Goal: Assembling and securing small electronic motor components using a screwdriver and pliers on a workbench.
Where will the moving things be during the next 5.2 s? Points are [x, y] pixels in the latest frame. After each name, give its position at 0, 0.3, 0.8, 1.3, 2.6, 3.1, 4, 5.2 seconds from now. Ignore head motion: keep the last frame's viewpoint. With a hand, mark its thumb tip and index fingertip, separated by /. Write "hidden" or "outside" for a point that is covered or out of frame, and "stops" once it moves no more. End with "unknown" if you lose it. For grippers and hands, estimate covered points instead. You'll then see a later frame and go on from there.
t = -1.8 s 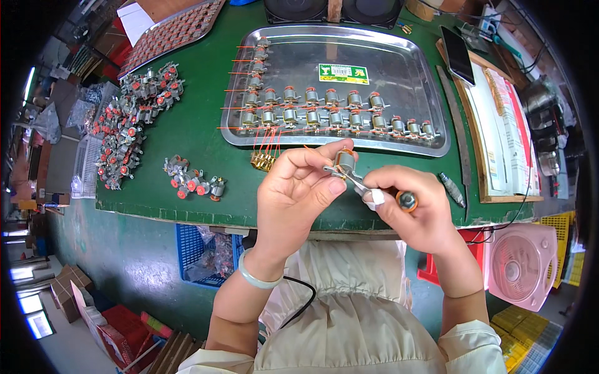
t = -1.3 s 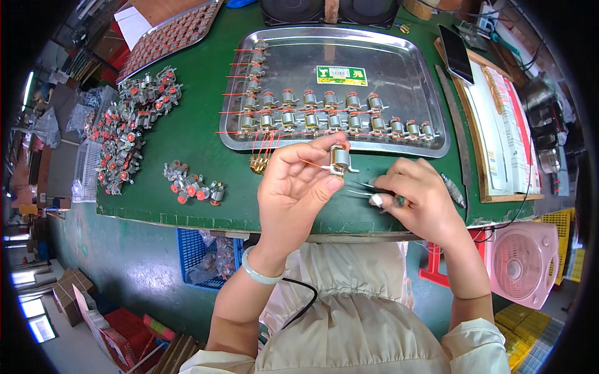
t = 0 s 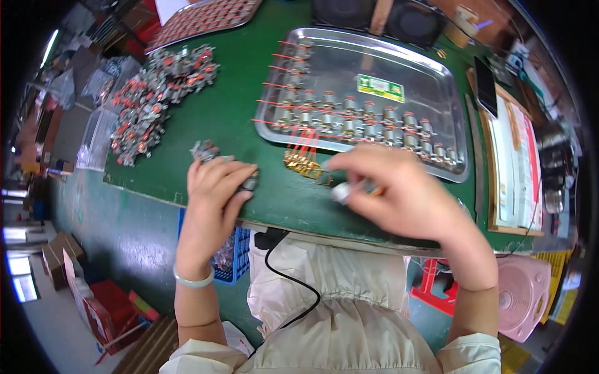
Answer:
small silver motor with red cap: [249, 182] [241, 184] [254, 174] [247, 179] [280, 166] [302, 182] [324, 175] [331, 179]
orange-handled screwdriver: [373, 188] [350, 185] [311, 180] [272, 176] [374, 175] [380, 179] [389, 179] [377, 188]
brass frame with red needle: hidden hidden hidden hidden [325, 175] [337, 167] [325, 169] [329, 172]
left hand: [242, 193]/[247, 167] [244, 192]/[245, 156] [242, 183]/[246, 159] [237, 184]/[234, 155] [278, 179]/[266, 149] [291, 185]/[291, 170] [318, 176]/[314, 162] unknown
right hand: [350, 191]/[342, 166] [263, 195]/[267, 172] [258, 191]/[269, 166] [261, 199]/[254, 168] [348, 182]/[347, 154] [350, 184]/[353, 138] [349, 179]/[362, 150] [362, 185]/[357, 163]

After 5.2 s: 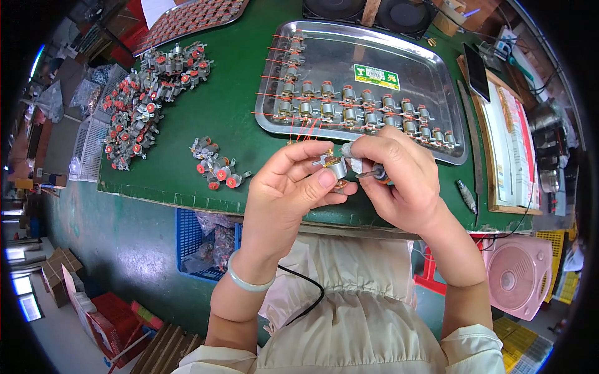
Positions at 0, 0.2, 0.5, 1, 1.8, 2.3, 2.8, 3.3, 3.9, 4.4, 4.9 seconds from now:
small silver motor with red cap: [332, 168] [333, 168] [319, 148] [346, 139] [357, 137] [358, 139] [354, 135] [343, 143] [362, 177] stops
orange-handled screwdriver: [379, 173] [385, 160] [374, 197] [396, 191] [399, 184] [398, 183] [394, 185] [399, 187] [411, 142] [400, 134] [400, 141]
brass frame with red needle: [330, 160] [328, 160] [315, 143] [347, 135] [357, 130] [358, 134] [353, 129] [339, 138] [363, 175] [364, 176] [366, 180]
right hand: [363, 172]/[358, 149] [370, 171]/[370, 141] [375, 205]/[373, 179] [392, 197]/[397, 171] [415, 181]/[392, 171] [415, 185]/[401, 176] [411, 185]/[399, 187] [422, 172]/[399, 178] [417, 143]/[425, 99] [406, 129]/[406, 94] [397, 141]/[404, 103]

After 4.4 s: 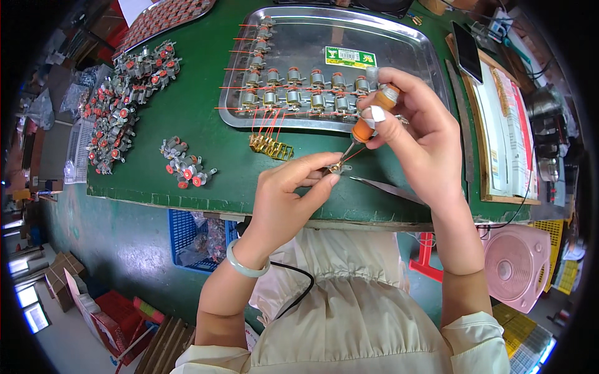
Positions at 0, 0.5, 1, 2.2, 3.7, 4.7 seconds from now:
small silver motor with red cap: [335, 169] [337, 172] [338, 171] [333, 166] [361, 164] [366, 162]
orange-handled screwdriver: [370, 121] [368, 128] [373, 130] [410, 171] [410, 183] [416, 183]
brass frame with red needle: [335, 167] [338, 171] [338, 170] [333, 160] [357, 158] [361, 156]
left hand: [334, 179]/[337, 155] [336, 182]/[339, 159] [334, 181]/[336, 157] [319, 166]/[328, 141] [342, 165]/[340, 153] [346, 165]/[344, 152]
right hand: [376, 115]/[377, 75] [363, 129]/[371, 85] [376, 128]/[369, 77] [378, 169]/[375, 159] [377, 181]/[364, 171] [377, 183]/[369, 169]

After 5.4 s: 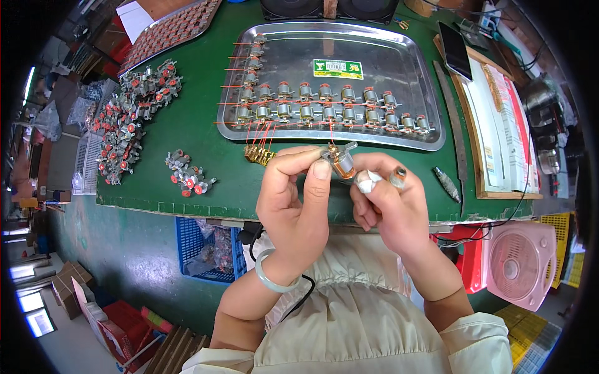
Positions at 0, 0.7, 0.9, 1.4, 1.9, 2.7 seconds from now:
small silver motor with red cap: [342, 162] [334, 152] [340, 152] [339, 155] [333, 155] [348, 157]
orange-handled screwdriver: [396, 179] [387, 198] [410, 187] [399, 215] [407, 210] [399, 199]
metal tweezers: hidden [367, 188] [382, 173] [375, 182] [364, 185] [380, 184]
left hand: [324, 168]/[320, 155] [320, 157]/[321, 147] [319, 157]/[321, 150] [332, 169]/[325, 154] [335, 175]/[323, 162] [345, 179]/[331, 150]
right hand: [358, 179]/[348, 171] [384, 196]/[390, 176] [384, 190]/[393, 172] [385, 202]/[383, 177] [378, 215]/[372, 191] [392, 193]/[390, 175]

